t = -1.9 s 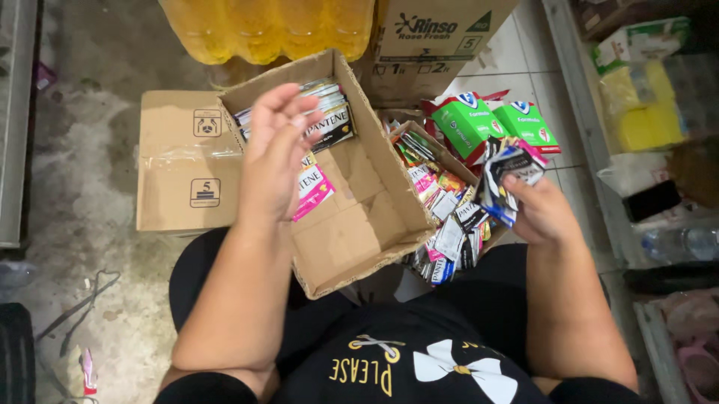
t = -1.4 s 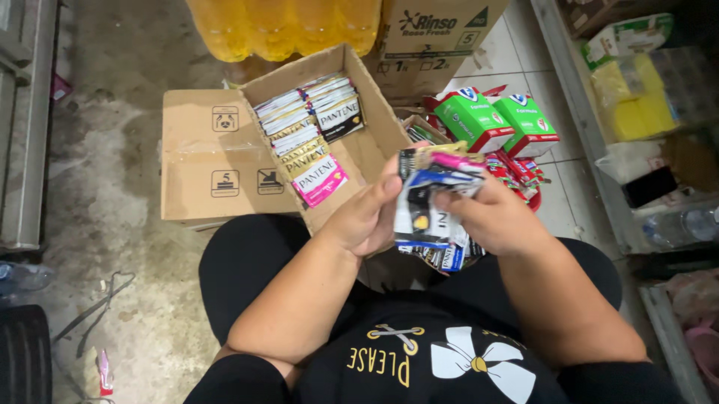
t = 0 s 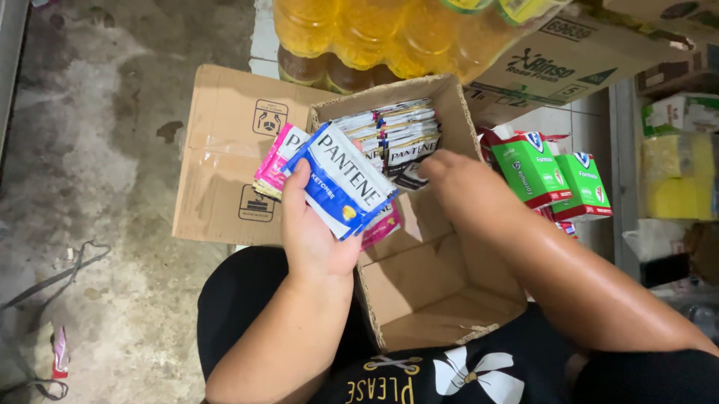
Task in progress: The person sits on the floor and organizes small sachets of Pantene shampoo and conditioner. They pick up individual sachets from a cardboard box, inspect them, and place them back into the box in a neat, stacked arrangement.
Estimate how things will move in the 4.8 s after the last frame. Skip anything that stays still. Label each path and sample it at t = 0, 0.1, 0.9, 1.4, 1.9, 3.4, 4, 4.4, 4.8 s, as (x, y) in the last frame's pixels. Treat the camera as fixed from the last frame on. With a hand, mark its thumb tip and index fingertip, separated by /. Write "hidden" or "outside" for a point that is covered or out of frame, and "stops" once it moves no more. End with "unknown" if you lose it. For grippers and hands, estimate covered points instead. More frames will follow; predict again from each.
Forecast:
bunch of mixed Pantene sachets: (324, 180) (321, 178) (328, 180) (362, 182) (395, 199) (332, 171) (330, 172) (332, 172) (361, 171)
black Pantene sachet: (412, 171) (406, 161) (411, 152) (416, 149) (416, 149) (416, 149) (416, 149) hidden hidden
blue Pantene sachet: (342, 180) (334, 174) (338, 164) (375, 168) (438, 179) (406, 153) (409, 165) (412, 155) (410, 158)
black Pantene sachet: hidden hidden hidden hidden hidden (337, 161) (335, 162) (337, 163) (370, 163)
left hand: (299, 163)/(333, 137) (298, 168)/(330, 140) (303, 167)/(338, 141) (369, 179)/(387, 154) (404, 195)/(412, 179) (343, 169)/(349, 140) (342, 168)/(351, 141) (342, 170)/(349, 140) (377, 175)/(377, 138)
right hand: (443, 188)/(426, 175) (427, 187)/(413, 173) (426, 220)/(401, 176) (420, 223)/(403, 197) (461, 181)/(461, 174) (439, 189)/(419, 174) (438, 207)/(424, 197) (437, 207)/(414, 180) (432, 195)/(421, 188)

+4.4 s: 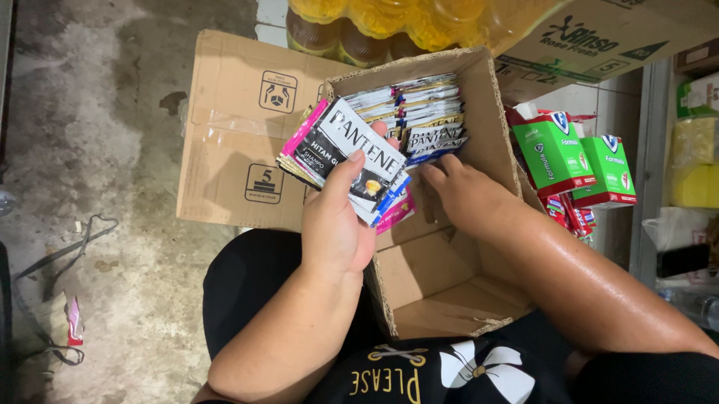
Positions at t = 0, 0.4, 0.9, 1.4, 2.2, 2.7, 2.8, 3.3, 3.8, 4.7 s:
bunch of mixed Pantene sachets: (343, 159) (375, 160) (391, 172) (341, 156) (339, 156) (331, 133) (332, 133) (372, 140) (341, 139) (341, 140)
black Pantene sachet: (352, 155) (390, 160) (446, 168) (431, 172) (431, 172) (429, 156) (428, 155) (437, 148) stops
blue Pantene sachet: hidden hidden (396, 189) (355, 162) (353, 162) (345, 138) (346, 138) (407, 154) (430, 167) (430, 165)
pink Pantene sachet: hidden hidden hidden hidden hidden hidden hidden (369, 134) (345, 138) (345, 139)
left hand: (355, 158)/(363, 124) (393, 166)/(394, 123) (414, 168)/(411, 140) (355, 148)/(362, 122) (353, 148)/(353, 120) (344, 126)/(348, 98) (346, 128)/(346, 99) (404, 158)/(400, 130) (361, 140)/(366, 118) (361, 140)/(367, 117)
right hand: (452, 198)/(428, 168) (447, 185)/(435, 176) (473, 171)/(482, 155) (452, 187)/(438, 173) (447, 204)/(428, 190) (428, 202)/(420, 172) (428, 199)/(419, 172) (455, 167)/(452, 155) (468, 186)/(454, 178) (439, 207)/(425, 189)

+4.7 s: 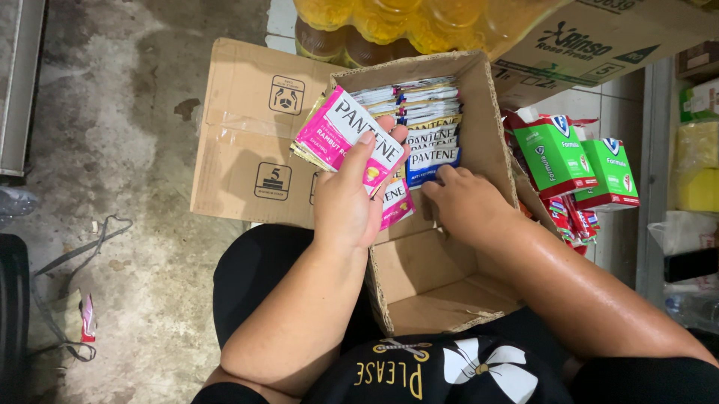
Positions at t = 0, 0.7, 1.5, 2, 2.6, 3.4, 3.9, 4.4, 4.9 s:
bunch of mixed Pantene sachets: (347, 139) (353, 140) (353, 148) (352, 148) (353, 146) (356, 144) (375, 154) (351, 149) (349, 149)
blue Pantene sachet: (433, 166) (433, 161) (418, 171) hidden hidden hidden hidden hidden hidden
pink Pantene sachet: (351, 138) (358, 138) (460, 150) (430, 168) (437, 156) (435, 165) (434, 162) (434, 157) hidden
gold Pantene sachet with pink stripe: hidden hidden (358, 146) (356, 145) (357, 143) (370, 139) (429, 158) (431, 173) (433, 169)
gold Pantene sachet with purple stripe: hidden hidden hidden hidden hidden hidden (373, 152) (352, 149) (351, 148)
left hand: (366, 139)/(372, 118) (364, 142)/(378, 115) (366, 140)/(376, 126) (363, 136)/(376, 122) (363, 135)/(378, 121) (353, 137)/(370, 121) (413, 160)/(414, 136) (362, 135)/(366, 114) (359, 134)/(365, 113)
right hand: (442, 207)/(428, 190) (444, 207)/(434, 194) (484, 155)/(487, 144) (439, 193)/(426, 175) (448, 204)/(428, 173) (440, 188)/(431, 178) (446, 167)/(452, 158) (450, 182)/(440, 179) (446, 194)/(421, 180)

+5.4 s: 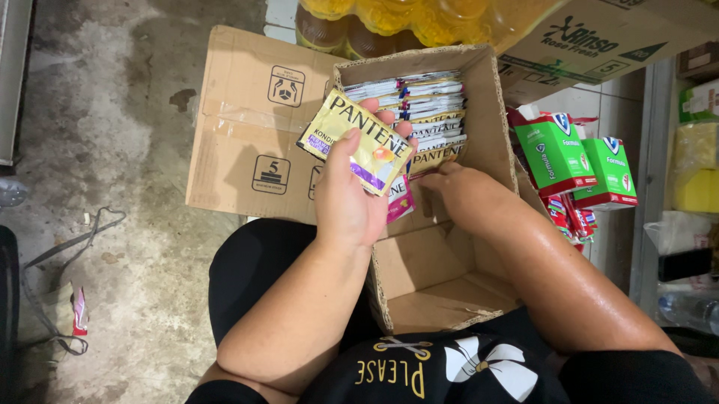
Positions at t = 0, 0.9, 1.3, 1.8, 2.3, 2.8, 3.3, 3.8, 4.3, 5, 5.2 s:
gold Pantene sachet with purple stripe: (358, 140) (431, 171) (430, 174) (434, 172) (438, 167) (439, 162) (440, 158) (440, 158) (440, 158) hidden hidden
black Pantene sachet: hidden (352, 140) (356, 138) (354, 139) (371, 143) (425, 171) (438, 182) (442, 178) (440, 171) stops
left hand: (355, 131)/(373, 104) (360, 126)/(373, 108) (361, 125)/(374, 107) (362, 125)/(375, 106) (362, 135)/(393, 108) (425, 177)/(444, 125) (351, 135)/(359, 106) stops
right hand: (450, 194)/(423, 182) (463, 161)/(447, 157) (447, 185)/(437, 177) (448, 199)/(423, 191) (448, 187)/(434, 183) (453, 174)/(468, 146) (459, 193)/(444, 184) (458, 219)/(437, 189) (454, 213)/(428, 193) (413, 223)/(380, 198) (412, 219)/(380, 190)

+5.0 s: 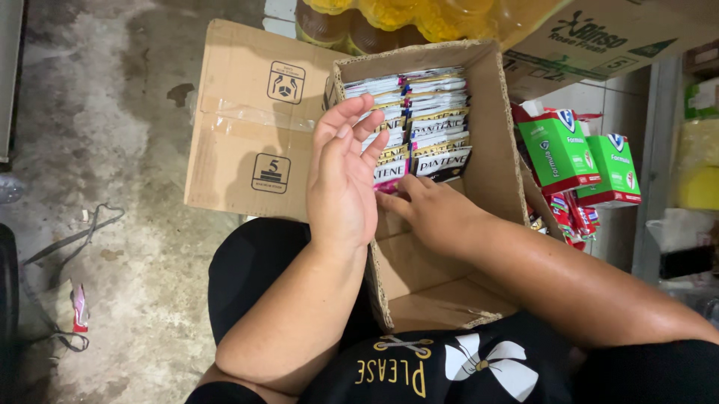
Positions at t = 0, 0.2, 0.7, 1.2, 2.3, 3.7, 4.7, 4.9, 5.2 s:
second bunch of mixed Pantene sachets: hidden hidden hidden hidden (467, 238) (610, 218) (390, 151) (393, 157) (395, 155)
left hand: (345, 132)/(355, 105) (342, 131)/(352, 104) (338, 129)/(348, 102) (336, 123)/(351, 99) (477, 246)/(508, 191) (535, 299)/(559, 198) (399, 157)/(408, 120) (406, 159)/(412, 123) (406, 161)/(412, 123)
right hand: (413, 220)/(379, 194) (412, 216)/(379, 187) (430, 224)/(396, 197) (672, 212)/(664, 196) (468, 263)/(470, 223) (637, 227)/(609, 206) (489, 224)/(478, 210) (465, 220)/(453, 207) (469, 224)/(452, 197)

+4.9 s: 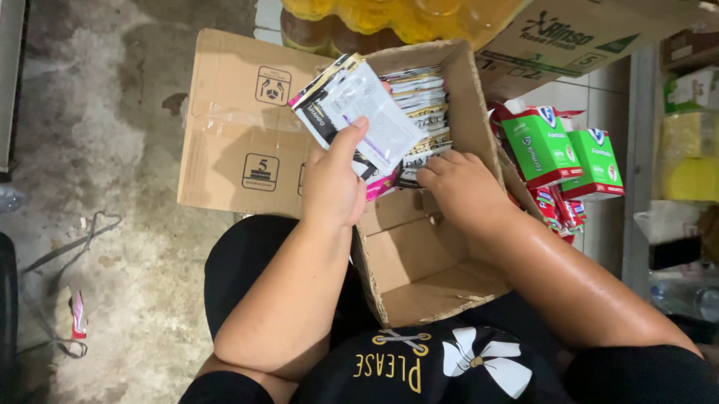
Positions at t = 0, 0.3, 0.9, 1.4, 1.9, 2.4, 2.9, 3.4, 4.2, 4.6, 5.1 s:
second bunch of mixed Pantene sachets: (353, 121) (354, 120) (359, 123) (379, 135) (404, 147) (414, 154) (370, 121) (364, 115) (339, 111) stops
black Pantene sachet: (420, 168) (420, 169) (428, 162) hidden hidden hidden (430, 187) stops
gold Pantene sachet with purple stripe: (370, 117) (370, 118) (379, 122) (415, 146) (451, 159) (479, 169) (515, 146) (500, 153) (387, 174) stops
left hand: (363, 121)/(370, 89) (364, 124)/(370, 89) (374, 130)/(380, 98) (400, 152)/(406, 126) (410, 144)/(419, 132) (426, 155)/(436, 138) (386, 123)/(392, 94) (375, 118)/(383, 88) (350, 113)/(354, 78) (351, 112)/(357, 79) (353, 114)/(358, 82)
right hand: (435, 190)/(423, 178) (441, 195)/(425, 170) (433, 228)/(408, 175) (450, 206)/(438, 190) (468, 176)/(456, 155) (499, 182)/(495, 166) (517, 166)/(527, 135) (505, 177)/(539, 124) (405, 170)/(408, 162) (400, 198)/(388, 174) (395, 219)/(369, 197)

